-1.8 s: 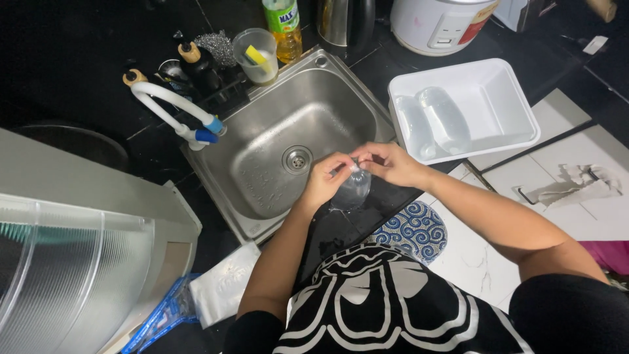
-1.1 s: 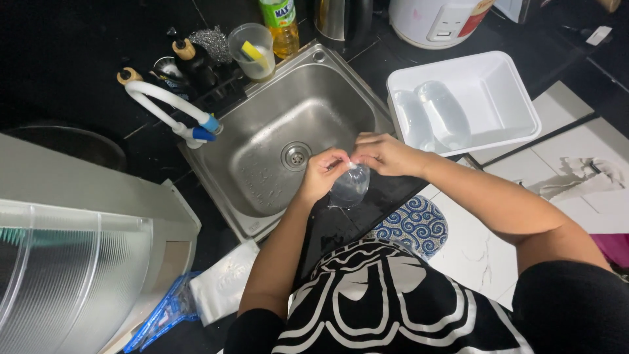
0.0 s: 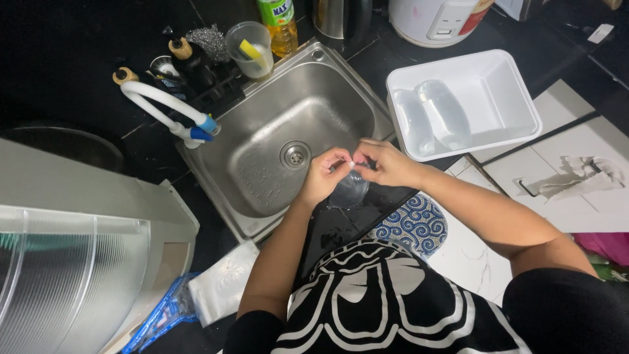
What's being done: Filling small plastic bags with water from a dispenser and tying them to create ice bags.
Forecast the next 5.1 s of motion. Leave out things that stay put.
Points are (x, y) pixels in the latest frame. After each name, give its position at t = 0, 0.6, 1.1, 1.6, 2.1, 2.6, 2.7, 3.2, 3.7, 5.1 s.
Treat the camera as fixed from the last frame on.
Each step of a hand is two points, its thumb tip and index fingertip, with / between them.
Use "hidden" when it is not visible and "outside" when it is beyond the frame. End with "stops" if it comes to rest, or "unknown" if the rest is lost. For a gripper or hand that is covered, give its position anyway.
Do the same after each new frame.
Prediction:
water-filled clear plastic bag: (349, 187) (349, 189) (350, 190) (352, 192) (357, 187) (348, 191) (347, 187) (332, 160) (330, 154) (306, 156)
left hand: (352, 163)/(351, 159) (353, 164)/(353, 159) (352, 164)/(353, 159) (359, 172)/(355, 158) (360, 167)/(360, 159) (366, 159)/(367, 174) (360, 158)/(361, 174) (292, 104)/(294, 134) (275, 95)/(288, 114) (235, 116)/(246, 123)
right hand: (353, 167)/(360, 163) (354, 165)/(358, 164) (353, 170)/(359, 163) (358, 163)/(358, 166) (360, 145)/(359, 151) (342, 140)/(344, 147) (340, 129)/(339, 137) (363, 145)/(348, 158) (354, 170)/(339, 156) (350, 169)/(347, 141)

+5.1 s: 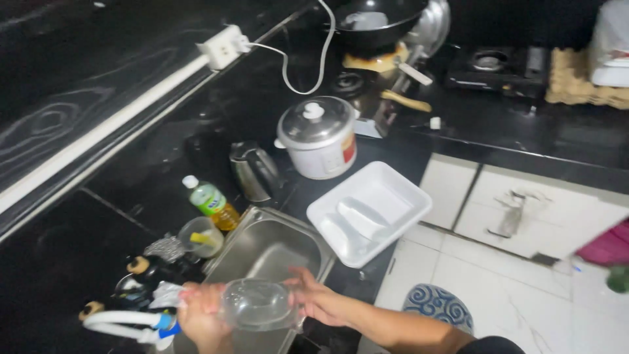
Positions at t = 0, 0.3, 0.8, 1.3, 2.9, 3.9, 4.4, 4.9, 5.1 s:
water-filled clear plastic bag: (255, 304) (263, 308) (262, 313) (283, 329) (282, 257) (289, 322) (310, 326) (312, 323) (310, 317)
left hand: (185, 297)/(195, 300) (202, 289)/(210, 304) (225, 289)/(232, 288) (269, 297)/(278, 292) (228, 305)/(247, 283) (273, 312)/(284, 314) (295, 308)/(300, 307) (306, 320)/(308, 321) (310, 311)/(308, 318)
right hand: (296, 298)/(288, 274) (290, 297)/(283, 302) (287, 316)/(277, 290) (254, 297)/(253, 310) (258, 317)/(255, 321) (289, 307)/(290, 310) (304, 311)/(307, 310) (303, 313)/(314, 315) (304, 312)/(316, 312)

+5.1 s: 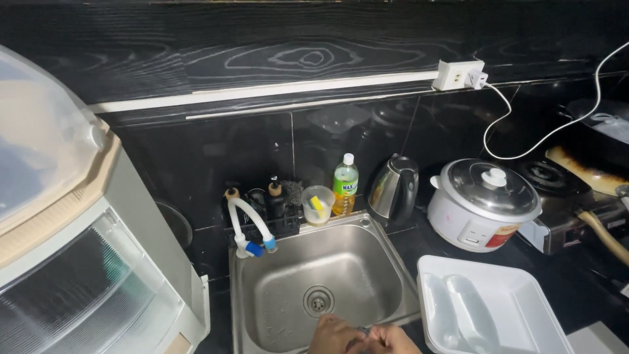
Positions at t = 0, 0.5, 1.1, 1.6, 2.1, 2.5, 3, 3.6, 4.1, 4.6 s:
water-filled clear plastic bag: (366, 346) (360, 344) (352, 349) (351, 351) (352, 351) (358, 346) (359, 346) (362, 346) (360, 348) (361, 343)
left hand: (369, 341)/(362, 345) (360, 328)/(356, 328) (355, 334)/(350, 334) (358, 338)/(357, 337) (357, 339)/(357, 338) (358, 337)/(356, 336) (361, 335)/(361, 333) (358, 330)/(360, 329) (364, 321)/(365, 315) (364, 313)/(364, 307)
right hand: (364, 337)/(375, 348) (361, 327)/(365, 332) (355, 337)/(359, 332) (359, 338)/(364, 334) (359, 338)/(364, 335) (363, 337)/(366, 335) (364, 334)/(370, 332) (363, 331)/(369, 328) (367, 323)/(371, 319) (368, 314)/(373, 313)

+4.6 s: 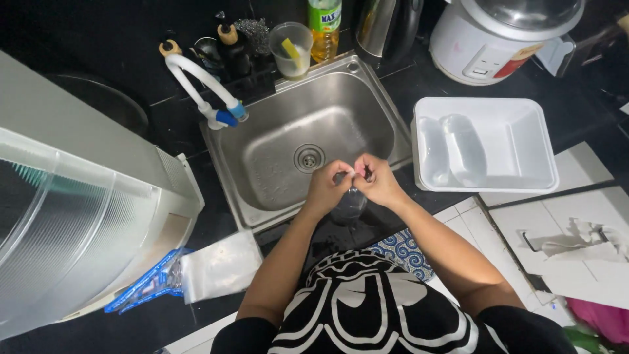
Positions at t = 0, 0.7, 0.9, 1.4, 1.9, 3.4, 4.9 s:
left hand: (351, 176)/(351, 171) (352, 177)/(351, 175) (349, 176)/(348, 174) (351, 178)/(350, 175) (347, 180)/(346, 177) (341, 177)/(340, 176) (344, 187)/(337, 183)
right hand: (356, 178)/(361, 176) (356, 174)/(356, 174) (353, 180)/(350, 178) (355, 182)/(351, 179) (349, 182)/(347, 181) (348, 178)/(345, 181) (341, 177)/(340, 183)

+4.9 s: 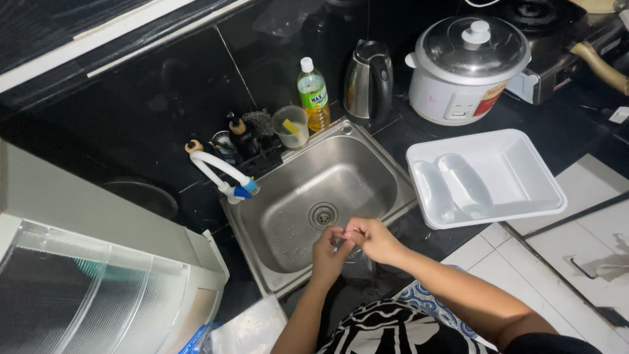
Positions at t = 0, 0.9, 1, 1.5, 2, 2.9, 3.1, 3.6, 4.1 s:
water-filled clear plastic bag: (356, 262) (359, 279) (354, 262) (358, 222) (481, 146) (482, 180) (482, 180) hidden hidden
left hand: (351, 240)/(345, 238) (337, 252)/(344, 256) (325, 238)/(335, 246) (340, 204)/(353, 206) (355, 219)/(351, 199) (311, 271)/(311, 261) (285, 285)/(285, 275) outside (262, 336)/(263, 338)
right hand: (346, 232)/(346, 238) (334, 252)/(338, 252) (337, 250)/(337, 231) (351, 245)/(357, 199) (463, 165)/(489, 137) (478, 162)/(500, 153) (476, 160)/(499, 152) (341, 214)/(333, 214) (285, 318)/(288, 317)

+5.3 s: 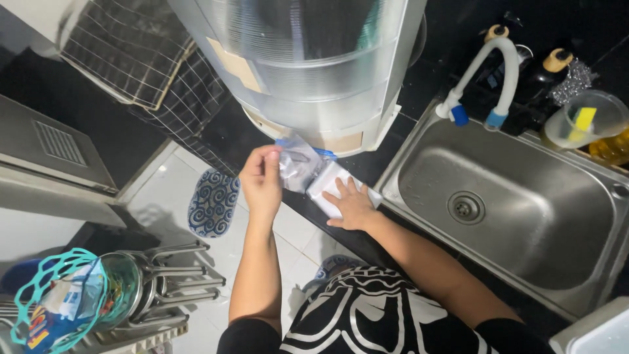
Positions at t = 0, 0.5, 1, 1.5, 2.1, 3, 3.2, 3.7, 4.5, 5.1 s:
empty clear plastic bag: (297, 164) (295, 176) (362, 185) (369, 194) (366, 199) (385, 181) (392, 183) (399, 179) (427, 199) (436, 186)
left hand: (274, 151)/(281, 149) (270, 153)/(281, 154) (304, 170)/(346, 151) (349, 151)/(357, 167) (369, 162)/(375, 168) (374, 174)/(373, 173) (384, 184)/(383, 168) (391, 183)/(388, 164) (410, 202)/(411, 205) (423, 183)/(430, 178)
right hand: (328, 222)/(323, 193) (337, 195)/(332, 174) (371, 167)/(371, 174) (382, 175)/(377, 177) (379, 180)/(378, 174) (397, 177)/(399, 179) (409, 177)/(409, 176) (412, 179)/(421, 168) (445, 203)/(445, 199) (449, 189)/(447, 181)

